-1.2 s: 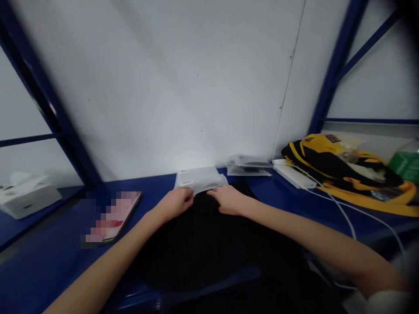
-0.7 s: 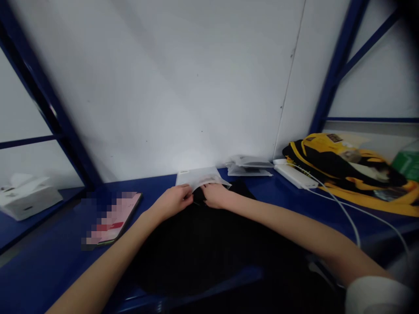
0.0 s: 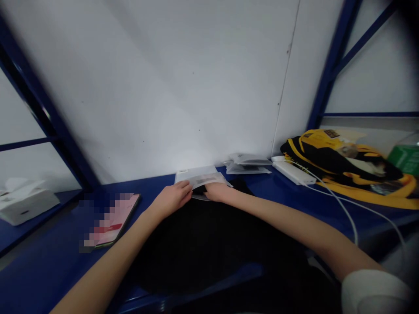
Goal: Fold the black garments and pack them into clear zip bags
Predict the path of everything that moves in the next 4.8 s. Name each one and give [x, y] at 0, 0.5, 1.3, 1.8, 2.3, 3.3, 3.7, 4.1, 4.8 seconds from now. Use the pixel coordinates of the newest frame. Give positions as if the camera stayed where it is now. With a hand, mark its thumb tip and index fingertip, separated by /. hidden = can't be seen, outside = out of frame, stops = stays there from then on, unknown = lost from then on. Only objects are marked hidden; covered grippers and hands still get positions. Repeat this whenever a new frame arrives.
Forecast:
black garment: [200, 187] [202, 185] [198, 185] [196, 184] [195, 180] [198, 180] [235, 140] [242, 158] [239, 157]
clear zip bag: [203, 181] [203, 181] [198, 183] [196, 183] [195, 179] [198, 180] [234, 140] [242, 158] [239, 158]
left hand: [192, 193]/[189, 197] [194, 199]/[190, 195] [188, 193]/[187, 196] [189, 194]/[189, 197] [174, 180]/[172, 184] [182, 184]/[181, 180] [193, 199]/[196, 191] stops
right hand: [203, 193]/[200, 183] [204, 194]/[200, 180] [205, 196]/[212, 196] [197, 192]/[196, 190] [215, 174]/[214, 173] [217, 179]/[205, 173] [252, 148]/[244, 137] [253, 166]/[249, 153] [242, 164]/[236, 158]

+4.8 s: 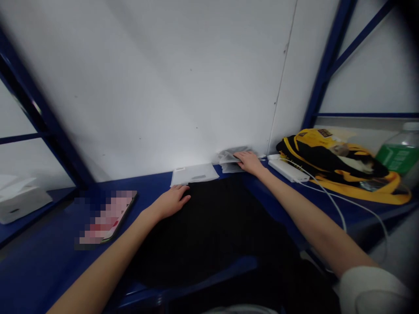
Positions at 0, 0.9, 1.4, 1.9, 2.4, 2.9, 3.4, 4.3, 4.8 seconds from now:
black garment: [209, 229] [207, 225] [209, 226] [213, 226] [214, 226] [214, 223] [212, 228] [208, 218] [206, 215]
left hand: [190, 196]/[191, 190] [186, 187]/[187, 185] [190, 193]/[188, 191] [192, 206]/[191, 205] [190, 208]/[191, 203] [195, 227]/[196, 209] [164, 278]/[171, 272] [163, 221]/[156, 230] [151, 216]/[149, 212]
right hand: [239, 162]/[233, 156] [234, 181]/[228, 181] [241, 180]/[238, 178] [247, 190]/[243, 190] [246, 196]/[246, 198] [269, 227]/[257, 219] [279, 236]/[273, 235] [252, 192]/[252, 188] [190, 214]/[184, 195]

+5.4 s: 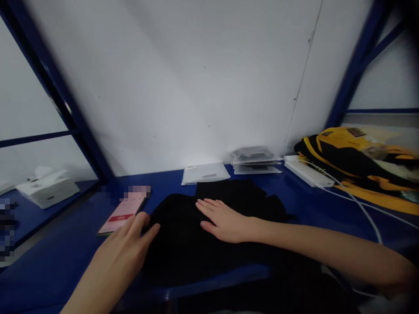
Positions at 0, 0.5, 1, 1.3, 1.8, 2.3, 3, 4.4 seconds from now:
black garment: [219, 218] [224, 212] [234, 213] [231, 211] [217, 207] [225, 204] [228, 207] [231, 158]
left hand: [139, 240]/[159, 228] [193, 214]/[205, 201] [222, 231]/[236, 210] [204, 213]/[207, 203] [182, 197]/[184, 188] [237, 206]/[239, 195] [211, 224]/[216, 218] [200, 178]/[199, 175]
right hand: [202, 225]/[195, 204] [231, 181]/[225, 179] [237, 187]/[232, 186] [240, 183]/[237, 186] [241, 186]/[238, 191] [241, 187]/[239, 193] [242, 206]/[220, 201] [241, 165]/[236, 157]

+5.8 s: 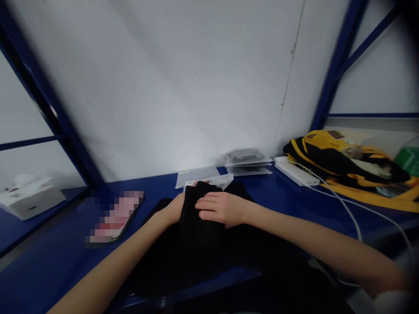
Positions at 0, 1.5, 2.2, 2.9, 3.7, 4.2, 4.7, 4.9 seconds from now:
black garment: [201, 216] [201, 202] [201, 195] [201, 192] [197, 183] [201, 186] stops
right hand: [211, 219]/[200, 218] [213, 205]/[203, 192] [208, 199]/[203, 187] [211, 197]/[204, 187] [201, 188]/[197, 187] [205, 196]/[203, 186] [208, 198]/[212, 191] [209, 196]/[213, 191]

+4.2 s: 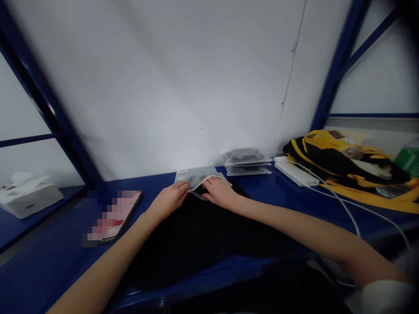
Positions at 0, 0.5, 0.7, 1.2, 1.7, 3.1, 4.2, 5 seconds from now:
black garment: [200, 185] [203, 186] [203, 185] [200, 184] [198, 184] [201, 185] [239, 151] [242, 150]
clear zip bag: [200, 181] [202, 183] [202, 183] [202, 183] [198, 184] [201, 185] [239, 151] [242, 151]
left hand: [187, 192]/[192, 191] [186, 193]/[188, 196] [187, 191]/[189, 193] [192, 192]/[191, 196] [193, 192]/[195, 185] [189, 193]/[196, 187] [190, 200]/[189, 195] [184, 195]/[184, 188]
right hand: [204, 196]/[202, 185] [207, 197]/[211, 191] [208, 196]/[212, 191] [199, 193]/[199, 191] [205, 190]/[203, 188] [211, 191]/[206, 178] [239, 160]/[233, 152] [232, 184]/[229, 184]

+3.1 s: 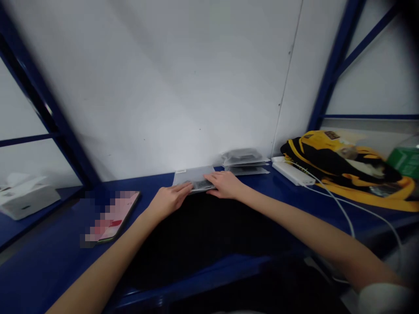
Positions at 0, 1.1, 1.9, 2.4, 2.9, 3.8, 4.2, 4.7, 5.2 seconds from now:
black garment: [199, 185] [237, 151] stops
clear zip bag: [199, 185] [237, 151] stops
left hand: [187, 193]/[194, 188] [188, 200]/[187, 195] [183, 195]/[182, 188] [186, 191]/[184, 192] [186, 193]/[183, 190] [186, 204]/[187, 202] [189, 201]/[192, 194] [165, 284]/[181, 243] [148, 258]/[156, 250]
right hand: [209, 191]/[204, 178] [237, 160]/[231, 153] [230, 184]/[227, 184] [233, 186]/[232, 184] [238, 183]/[235, 181] [238, 195]/[245, 190] [239, 194]/[245, 190] [270, 252]/[254, 236] [279, 230]/[275, 229]

